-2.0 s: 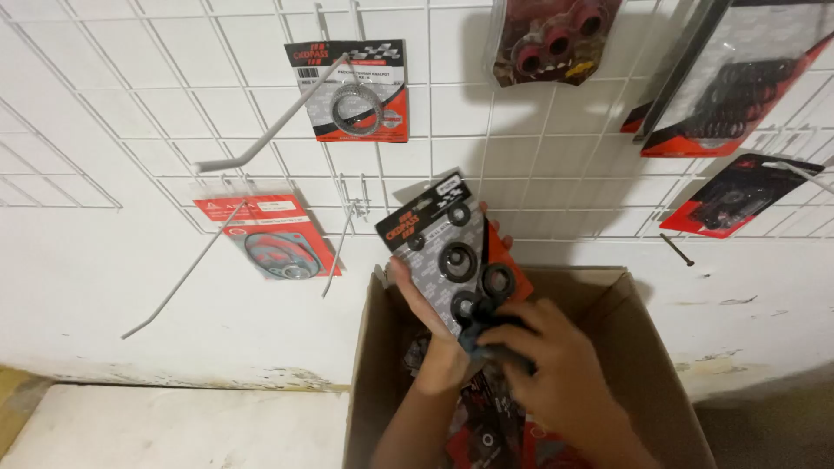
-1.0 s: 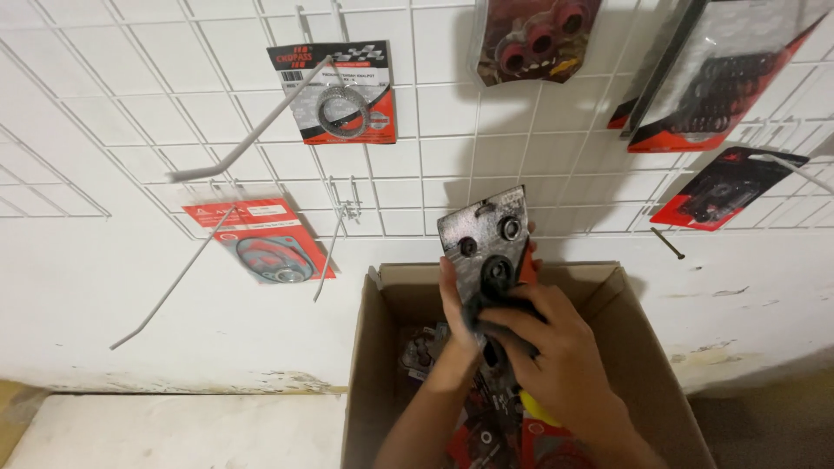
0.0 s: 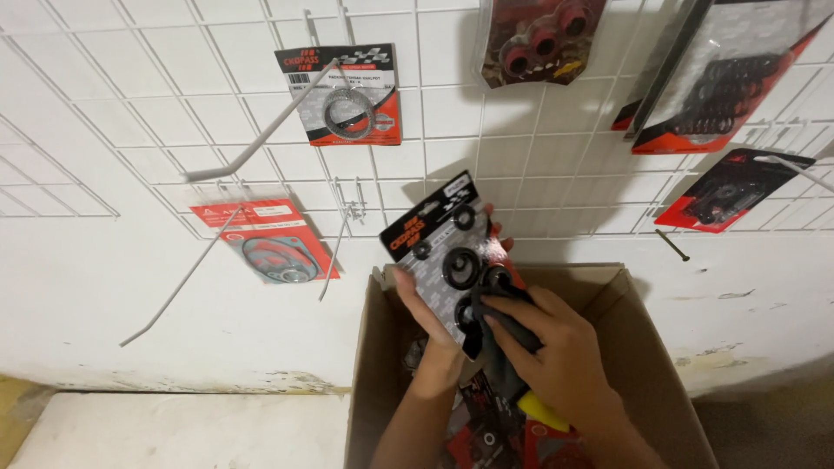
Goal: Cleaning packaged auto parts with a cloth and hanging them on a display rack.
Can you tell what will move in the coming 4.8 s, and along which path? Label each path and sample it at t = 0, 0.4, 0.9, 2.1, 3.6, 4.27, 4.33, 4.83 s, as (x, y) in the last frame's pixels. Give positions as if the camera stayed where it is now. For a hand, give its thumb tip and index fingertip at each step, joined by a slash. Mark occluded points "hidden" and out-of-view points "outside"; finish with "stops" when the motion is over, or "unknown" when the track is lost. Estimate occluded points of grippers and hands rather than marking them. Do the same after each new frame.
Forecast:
carded pack of black oil seals: (459, 266) (467, 265) (481, 271) (535, 292) (501, 286) (444, 266) (447, 269) (454, 268)
gray and yellow cloth: (508, 341) (544, 277) (512, 303) (540, 288) (551, 268) (530, 306) (520, 318) (499, 344)
left hand: (447, 297)/(434, 222) (484, 275)/(406, 251) (431, 255)/(475, 229) (498, 274)/(534, 260) (477, 293)/(448, 254) (421, 266)/(459, 237) (426, 272)/(462, 246) (437, 286)/(461, 275)
right hand: (493, 331)/(487, 303) (555, 298)/(559, 237) (520, 327)/(508, 293) (529, 303)/(537, 279) (574, 283)/(543, 268) (537, 331)/(516, 297) (531, 343)/(508, 311) (515, 368)/(488, 341)

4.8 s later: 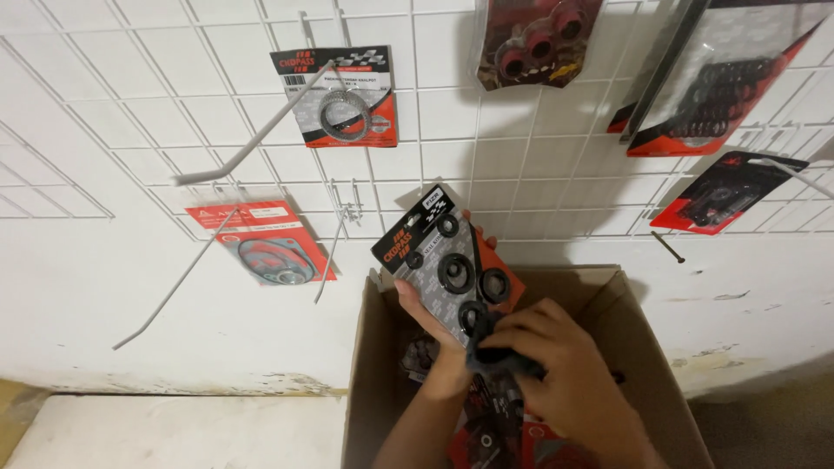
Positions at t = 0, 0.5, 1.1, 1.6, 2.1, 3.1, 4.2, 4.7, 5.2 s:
carded pack of black oil seals: (453, 271) (494, 276) (525, 273) (517, 322) (517, 307) (507, 275) (468, 252) (504, 268) (511, 287)
gray and yellow cloth: (499, 349) (507, 321) (510, 308) (553, 275) (561, 270) (573, 279) (477, 324) (544, 271) (543, 262)
left hand: (436, 289)/(460, 278) (450, 284)/(509, 248) (478, 258)/(535, 262) (507, 281)/(525, 275) (487, 256)/(507, 266) (454, 245)/(473, 219) (415, 261)/(457, 258) (470, 276)/(511, 253) (477, 278)/(522, 262)
right hand: (515, 373)/(488, 346) (525, 348)/(497, 325) (527, 323)/(495, 303) (556, 271)/(537, 264) (567, 278)/(548, 258) (528, 297)/(558, 265) (472, 348)/(464, 287) (517, 298)/(535, 234) (532, 273)/(553, 220)

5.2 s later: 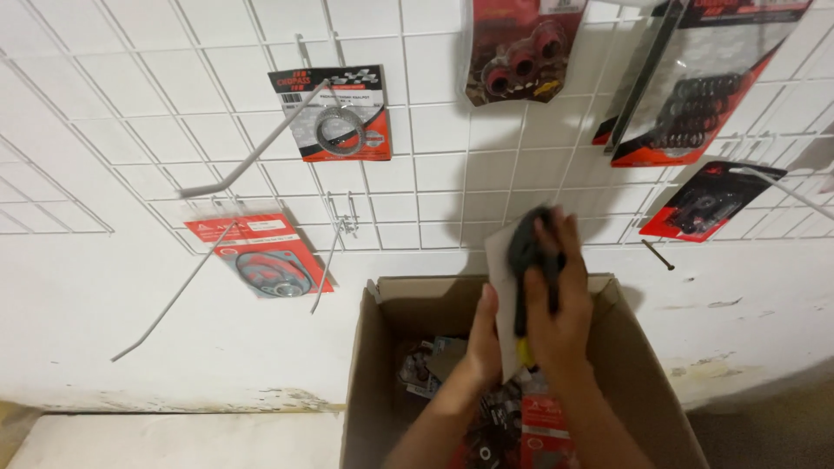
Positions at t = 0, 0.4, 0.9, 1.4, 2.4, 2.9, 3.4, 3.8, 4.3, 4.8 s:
carded pack of black oil seals: (508, 293) (510, 298) (508, 282) (501, 262) (439, 265) (475, 271) (505, 272) (508, 271) (525, 282) (486, 266)
gray and yellow cloth: (534, 267) (537, 256) (504, 283) (497, 282) (507, 287) (510, 285) (519, 285) (523, 285) (522, 287) (495, 289)
left hand: (474, 285)/(518, 268) (502, 286)/(526, 271) (489, 281)/(514, 259) (464, 283)/(493, 260) (386, 281)/(413, 243) (439, 279)/(473, 244) (472, 294)/(507, 274) (484, 293)/(503, 260) (495, 288)/(515, 254) (442, 280)/(468, 268)
right hand: (524, 279)/(542, 226) (522, 257)/(537, 216) (498, 288)/(499, 238) (476, 306)/(480, 258) (493, 316)/(482, 283) (497, 301)/(499, 257) (506, 295)/(516, 250) (517, 297)/(527, 258) (508, 304)/(517, 250) (475, 314)/(481, 264)

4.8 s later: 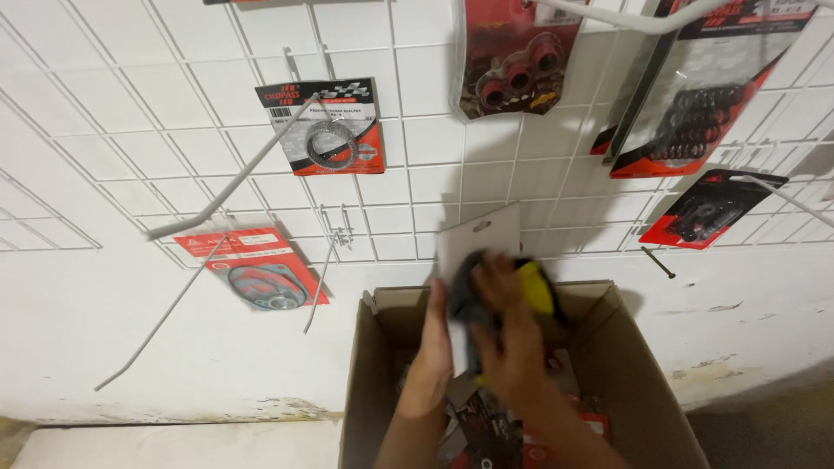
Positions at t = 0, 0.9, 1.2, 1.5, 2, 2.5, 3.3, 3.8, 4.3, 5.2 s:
carded pack of black oil seals: (480, 274) (461, 276) (480, 292) (470, 291) (520, 315) (522, 289) (505, 319) (501, 315) (472, 278) (444, 278)
gray and yellow cloth: (489, 300) (535, 333) (575, 307) (540, 310) (564, 289) (506, 315) (515, 308) (546, 290) (478, 323) (456, 371)
left hand: (435, 288)/(462, 276) (419, 283)/(453, 258) (412, 295)/(454, 281) (422, 291)/(452, 258) (495, 331)/(523, 279) (508, 339)/(499, 285) (492, 312)/(497, 277) (473, 299)/(499, 273) (427, 291)/(464, 256) (374, 298)/(404, 261)
right hand: (468, 325)/(475, 274) (549, 322)/(551, 318) (600, 280)/(592, 279) (568, 310)/(570, 285) (546, 295)/(565, 244) (500, 325)/(512, 277) (510, 314)/(520, 266) (537, 292)/(560, 242) (478, 338)/(477, 290) (448, 404)/(437, 357)

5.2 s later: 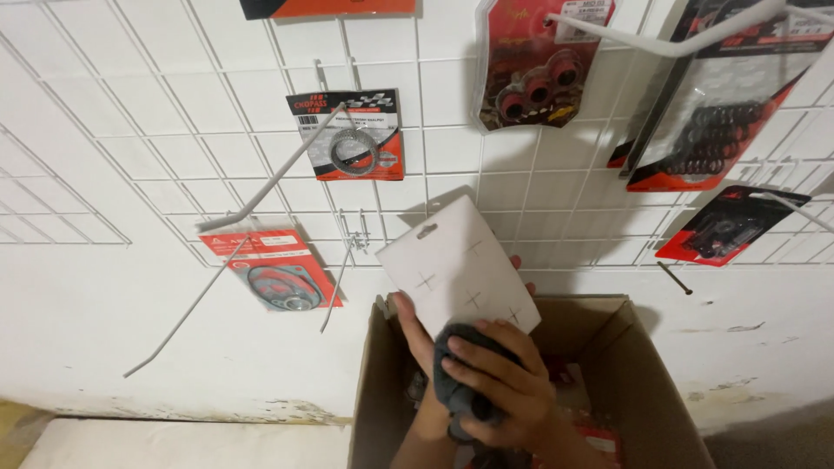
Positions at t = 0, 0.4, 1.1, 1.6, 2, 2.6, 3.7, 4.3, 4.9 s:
carded pack of black oil seals: (459, 283) (462, 283) (490, 304) (500, 303) (509, 305) (503, 306) (488, 289) (457, 284) (470, 284)
gray and yellow cloth: (469, 374) (466, 377) (492, 331) (459, 370) (462, 378) (531, 322) (483, 342) (511, 322) (473, 373)
left hand: (390, 300)/(420, 265) (399, 295)/(481, 276) (449, 285)/(464, 281) (466, 293)/(481, 290) (456, 285)/(484, 310) (463, 309)/(472, 299) (446, 294)/(475, 278) (409, 297)/(437, 264) (438, 289)/(493, 291)
right hand: (460, 407)/(451, 360) (465, 405)/(449, 358) (497, 338)/(489, 301) (465, 390)/(447, 350) (466, 396)/(452, 360) (528, 321)/(545, 273) (488, 352)/(486, 304) (496, 341)/(495, 298) (457, 392)/(459, 359)

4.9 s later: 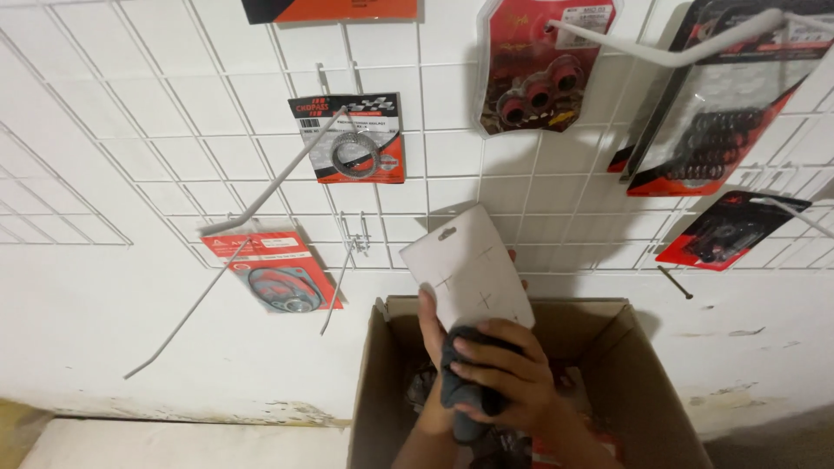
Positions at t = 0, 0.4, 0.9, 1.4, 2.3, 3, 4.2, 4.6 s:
carded pack of black oil seals: (469, 287) (516, 299) (514, 301) (494, 302) (513, 325) (470, 299) (505, 314) (480, 312)
gray and yellow cloth: (472, 375) (529, 340) (499, 343) (517, 322) (553, 315) (510, 321) (554, 339) (535, 429)
left hand: (437, 291)/(492, 293) (522, 321)/(517, 277) (490, 323)/(482, 294) (461, 295)/(467, 281) (493, 302)/(518, 284) (428, 293)/(463, 266) (523, 321)/(469, 255) (505, 313)/(438, 249)
right hand: (456, 394)/(458, 361) (517, 340)/(534, 292) (499, 337)/(502, 299) (517, 320)/(516, 285) (558, 297)/(563, 259) (500, 321)/(499, 280) (544, 320)/(539, 292) (530, 399)/(509, 362)

